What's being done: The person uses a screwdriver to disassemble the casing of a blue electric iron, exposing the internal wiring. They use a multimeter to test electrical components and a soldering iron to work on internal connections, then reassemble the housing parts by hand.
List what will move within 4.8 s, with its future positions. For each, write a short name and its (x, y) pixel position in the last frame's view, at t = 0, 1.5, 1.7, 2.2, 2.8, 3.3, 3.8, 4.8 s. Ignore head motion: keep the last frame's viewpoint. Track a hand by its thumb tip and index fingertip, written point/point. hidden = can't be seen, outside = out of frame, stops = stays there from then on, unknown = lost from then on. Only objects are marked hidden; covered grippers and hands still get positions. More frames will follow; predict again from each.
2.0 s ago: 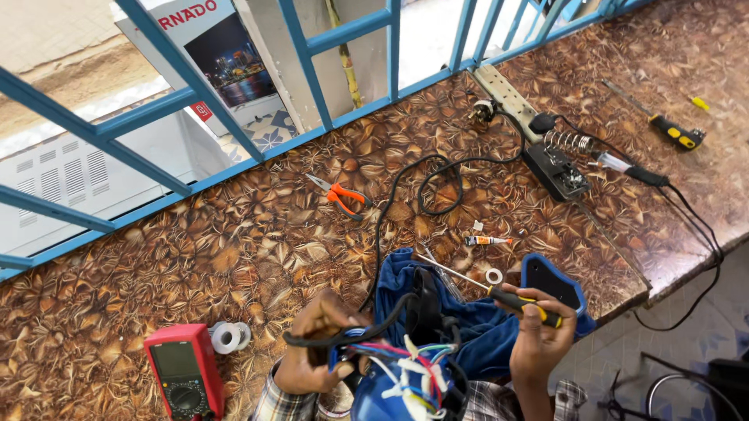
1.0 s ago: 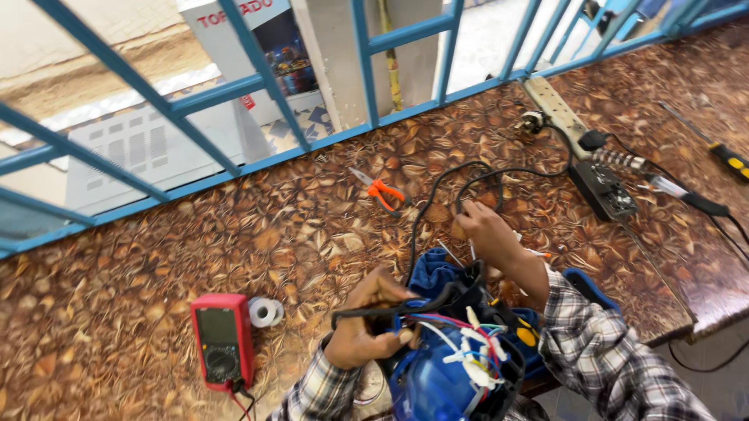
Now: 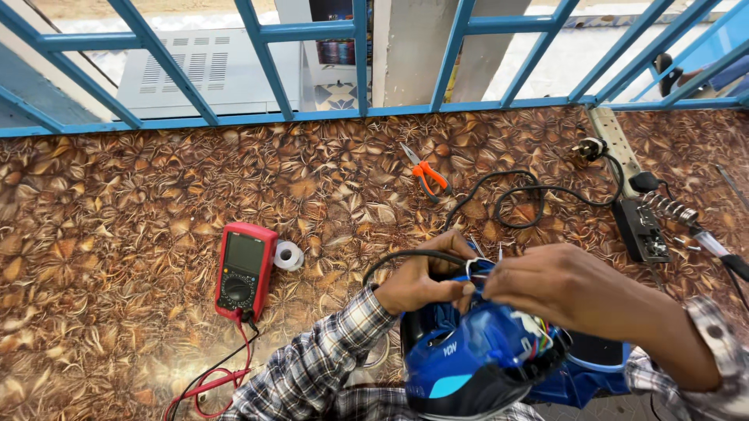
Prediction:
blue electric iron: (477, 349) (469, 337) (470, 337) (472, 339) (474, 342) (474, 342) (474, 341) (464, 335)
left hand: (474, 291)/(474, 267) (456, 275)/(456, 249) (459, 278)/(459, 252) (459, 283)/(460, 255) (462, 283)/(462, 254) (464, 282)/(466, 254) (469, 280)/(468, 258) (455, 275)/(458, 250)
right hand: (498, 310)/(488, 298) (470, 262)/(468, 268) (472, 264)/(471, 270) (475, 268)/(465, 265) (471, 271)/(465, 262) (474, 275)/(466, 263) (468, 271)/(466, 262) (467, 270)/(464, 269)

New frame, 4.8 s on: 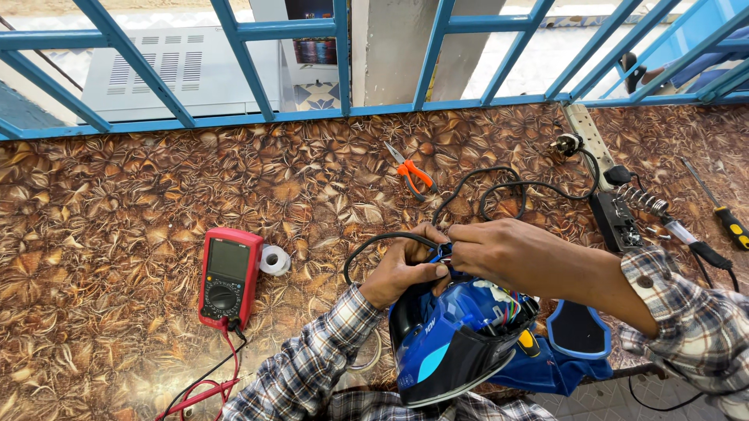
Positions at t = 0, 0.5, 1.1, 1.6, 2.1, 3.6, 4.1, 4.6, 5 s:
left hand: (447, 273)/(449, 248) (450, 272)/(451, 249) (454, 276)/(462, 252) (455, 274)/(456, 254) (450, 270)/(454, 252) (446, 269)/(448, 253) (453, 270)/(452, 255) (468, 268)/(463, 253) (475, 270)/(471, 253)
right hand: (459, 267)/(456, 266) (449, 273)/(454, 261) (470, 275)/(464, 261) (467, 276)/(460, 271) (461, 270)/(462, 268) (468, 275)/(461, 270) (474, 267)/(469, 257) (480, 263)/(484, 263) (480, 266)/(484, 266)

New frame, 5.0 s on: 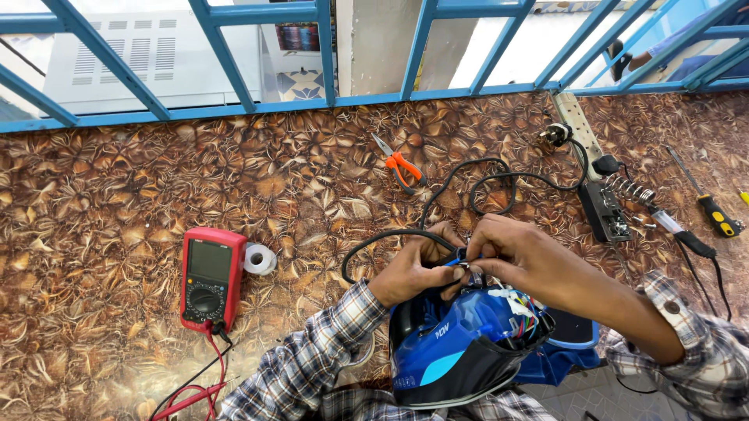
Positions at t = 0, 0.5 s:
right hand: (472, 267)/(476, 267) (503, 308)/(499, 305)

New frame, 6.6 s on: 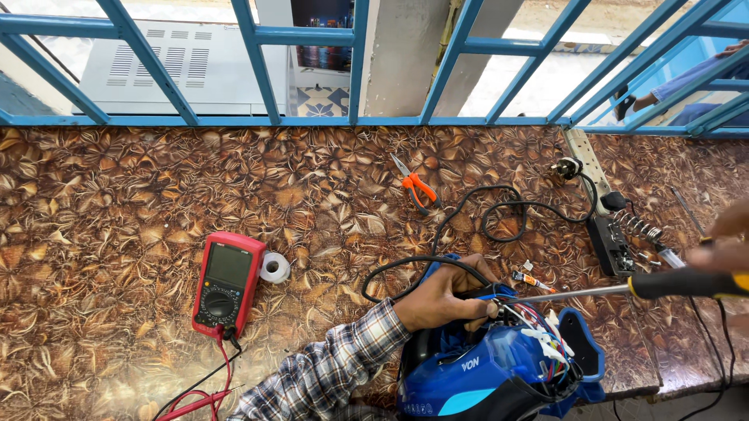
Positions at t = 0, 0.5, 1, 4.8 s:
blue electric iron: (489, 365) (491, 366) (499, 379) (514, 394)
left hand: (498, 310)/(494, 294) (500, 314)/(496, 296) (508, 326)/(517, 298) (522, 342)/(533, 320)

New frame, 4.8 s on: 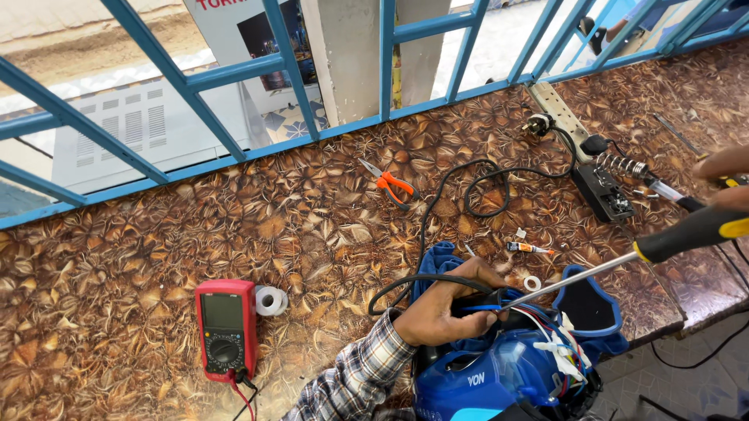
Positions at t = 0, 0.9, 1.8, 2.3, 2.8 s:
blue electric iron: (497, 372) (518, 374) (517, 373) (520, 372) (514, 366)
long black and yellow screwdriver: hidden (635, 264) (656, 285) (653, 309) (619, 329)
left hand: (493, 319)/(504, 292) (509, 321)/(511, 300) (511, 321)/(511, 295) (507, 318)/(511, 296) (504, 313)/(504, 291)

